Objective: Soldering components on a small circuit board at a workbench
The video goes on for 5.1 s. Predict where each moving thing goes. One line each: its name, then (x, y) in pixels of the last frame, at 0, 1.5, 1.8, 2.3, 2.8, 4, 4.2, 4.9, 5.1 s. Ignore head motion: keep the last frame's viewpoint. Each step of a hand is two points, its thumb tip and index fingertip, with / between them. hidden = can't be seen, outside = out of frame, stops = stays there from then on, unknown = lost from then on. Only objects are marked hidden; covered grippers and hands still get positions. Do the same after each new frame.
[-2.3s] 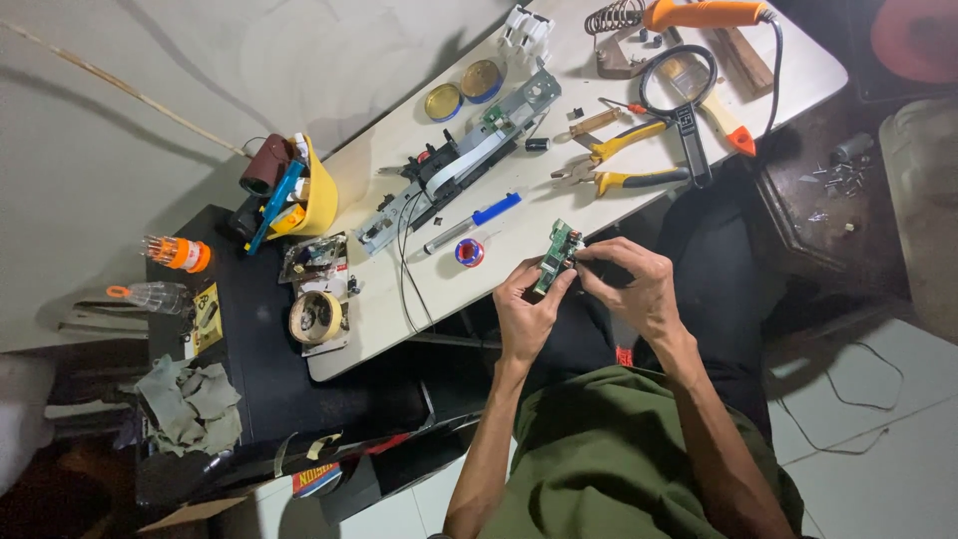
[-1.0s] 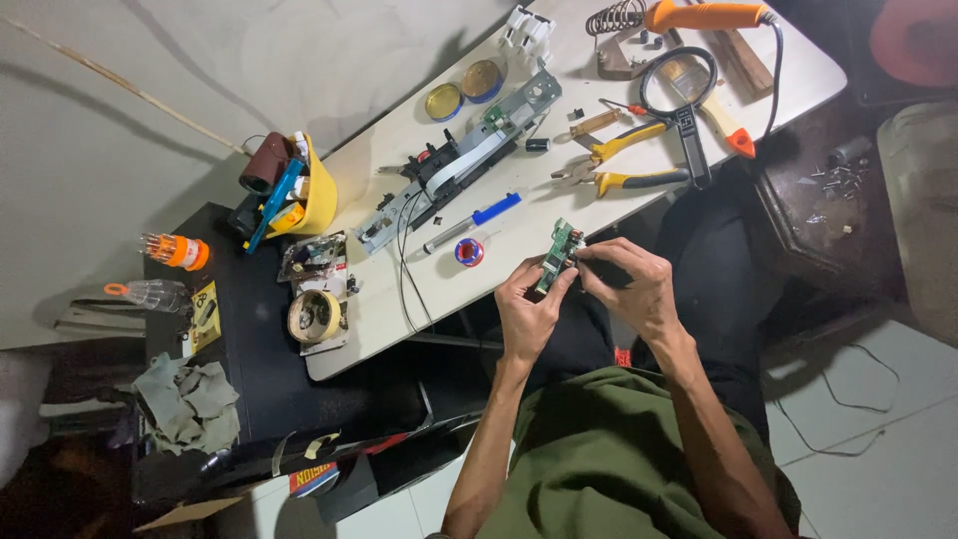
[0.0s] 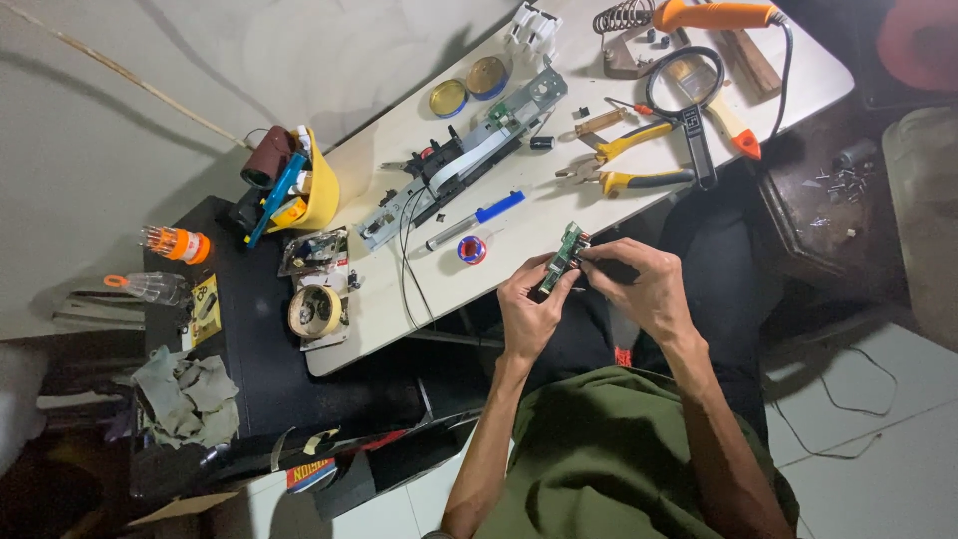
small green circuit board: (561, 259) (562, 260) (560, 261) (555, 264) (549, 261) (525, 270) (524, 270) (528, 250) (527, 252)
left hand: (581, 267)/(573, 257) (577, 269)/(571, 266) (565, 272)/(559, 264) (571, 274)/(564, 266) (570, 265)/(559, 264) (524, 254)/(538, 247) (526, 250)/(540, 248) (530, 268)/(542, 232) (537, 257)/(533, 227)
right hand: (583, 266)/(583, 256) (571, 277)/(577, 256) (574, 286)/(574, 256) (571, 283)/(571, 256) (581, 272)/(576, 233) (547, 260)/(533, 256) (548, 258)/(533, 256) (558, 251)/(542, 228) (549, 252)/(540, 232)

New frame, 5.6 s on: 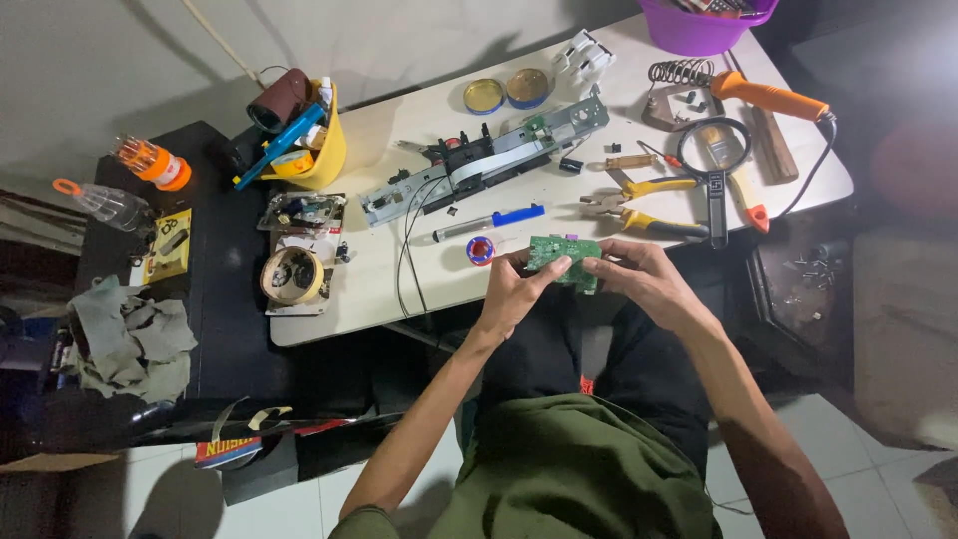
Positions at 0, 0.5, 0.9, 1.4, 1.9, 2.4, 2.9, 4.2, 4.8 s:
small green circuit board: (564, 260) (569, 251) (571, 248) (559, 247) (541, 247) (553, 250) (542, 231) (561, 229) (567, 227)
left hand: (585, 254)/(561, 264) (593, 248)/(558, 264) (591, 246)/(566, 245) (568, 245)/(555, 230) (535, 243)/(542, 243) (560, 250)/(550, 237) (548, 234)/(532, 230) (576, 238)/(572, 246) (585, 229)/(572, 250)
right hand: (585, 263)/(578, 259) (591, 255)/(588, 248) (592, 252)/(590, 245) (581, 253)/(589, 219) (596, 256)/(591, 234) (580, 269)/(588, 235) (615, 247)/(619, 229) (586, 245)/(589, 238) (593, 247)/(602, 229)

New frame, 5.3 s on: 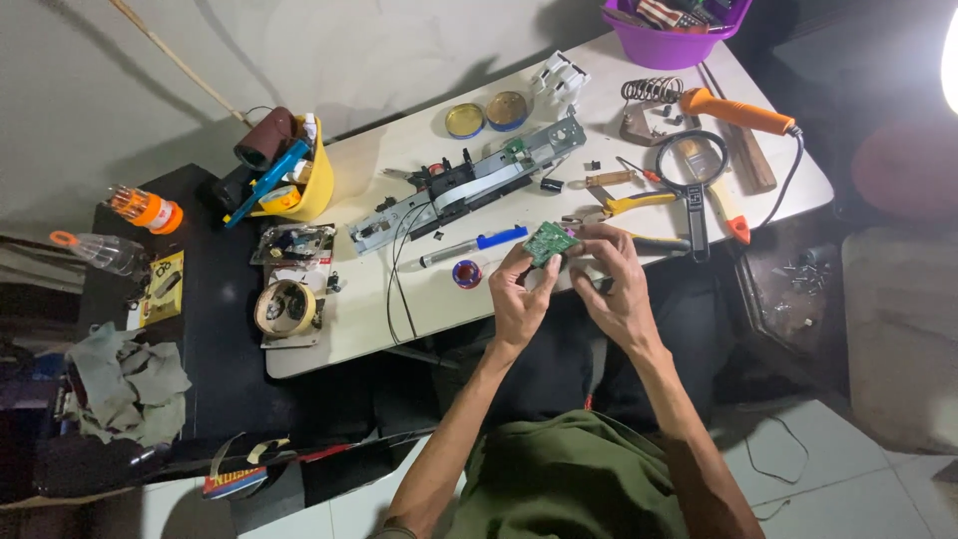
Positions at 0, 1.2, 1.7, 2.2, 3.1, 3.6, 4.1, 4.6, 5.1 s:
small green circuit board: (549, 244) (535, 239) (532, 240) (530, 241) (432, 217) (407, 251) (483, 250) (535, 229) (535, 208)
blue and red solder wire spool: (465, 274) (465, 274) (465, 274) (465, 274) (465, 274) (465, 269) (576, 266) (641, 253) (667, 258)
left hand: (564, 255)/(545, 245) (545, 244)/(526, 265) (552, 244)/(528, 265) (542, 244)/(515, 269) (450, 217)/(447, 218) (422, 254)/(416, 263) (493, 260)/(479, 268) (530, 232)/(536, 227) (528, 208)/(543, 208)

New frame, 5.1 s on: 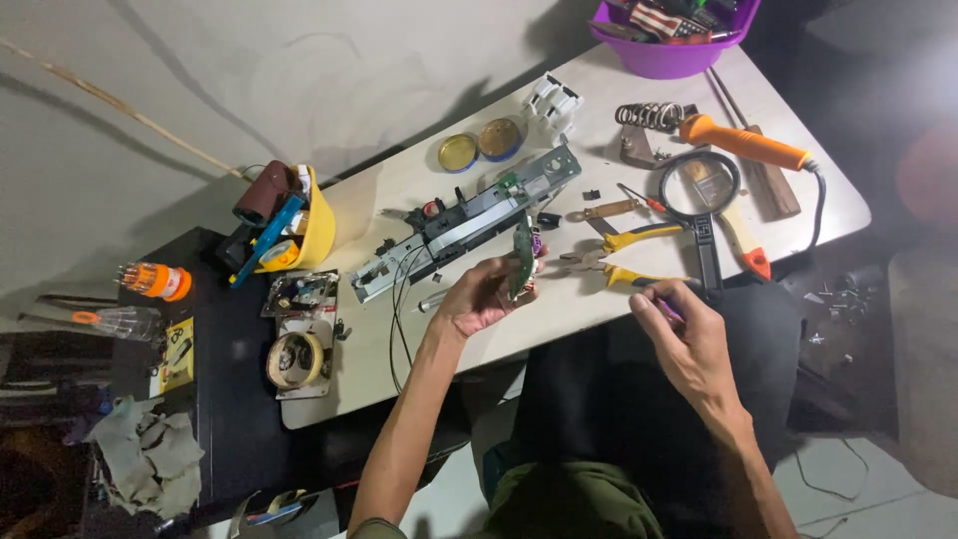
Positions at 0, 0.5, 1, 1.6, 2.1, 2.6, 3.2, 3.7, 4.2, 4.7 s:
small green circuit board: (524, 256) (532, 280) (549, 252) (566, 252) (573, 250) (578, 252) stops
blue and red solder wire spool: (666, 308) (636, 323) (641, 305) (646, 286) (651, 290) (650, 292) (649, 292) (649, 292) (644, 293) (635, 293)
left hand: (515, 258)/(533, 253) (549, 290)/(532, 290) (551, 263)/(529, 259) (566, 262)/(549, 258) (572, 265)/(560, 241) (577, 265)/(567, 238) stops
right hand: (637, 301)/(640, 298) (605, 307)/(605, 296) (636, 289)/(634, 280) (630, 289)/(625, 270) (625, 292)/(624, 264) (623, 293)/(624, 271) (623, 292)/(623, 271) (626, 291)/(623, 270) (614, 291)/(615, 271) (604, 290)/(608, 268)

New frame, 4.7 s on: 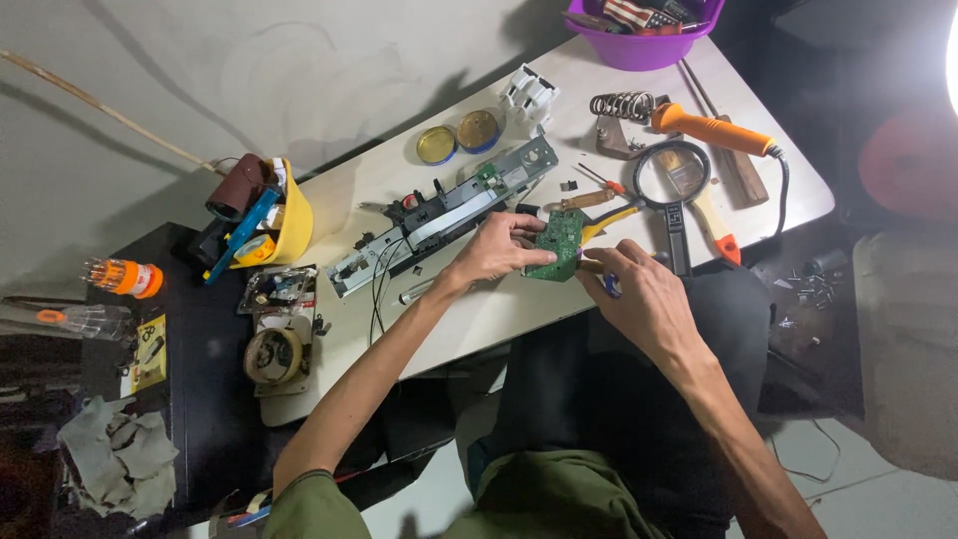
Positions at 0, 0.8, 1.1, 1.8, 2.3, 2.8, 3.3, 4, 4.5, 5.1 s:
small green circuit board: (557, 246) (557, 246) (556, 246) (553, 248) (550, 252) (543, 253) (524, 270) (514, 306) (510, 281) (493, 271)
blue and red solder wire spool: (611, 283) (602, 263) (600, 261) (594, 261) (595, 264) (592, 272) (583, 290) (576, 319) (577, 302) (614, 293)
left hand: (552, 259)/(546, 226) (556, 262)/(548, 230) (557, 259)/(547, 230) (552, 263)/(542, 245) (549, 262)/(538, 244) (554, 264)/(528, 254) (544, 277)/(516, 280) (536, 309)/(512, 316) (534, 281)/(512, 277) (514, 273)/(500, 264)
right hand: (580, 280)/(583, 258) (576, 266)/(585, 257) (576, 267)/(586, 255) (575, 267)/(579, 253) (569, 269)/(575, 254) (566, 273)/(571, 251) (546, 281)/(555, 260) (533, 310)/(546, 295) (532, 290)/(541, 268) (591, 286)/(595, 259)

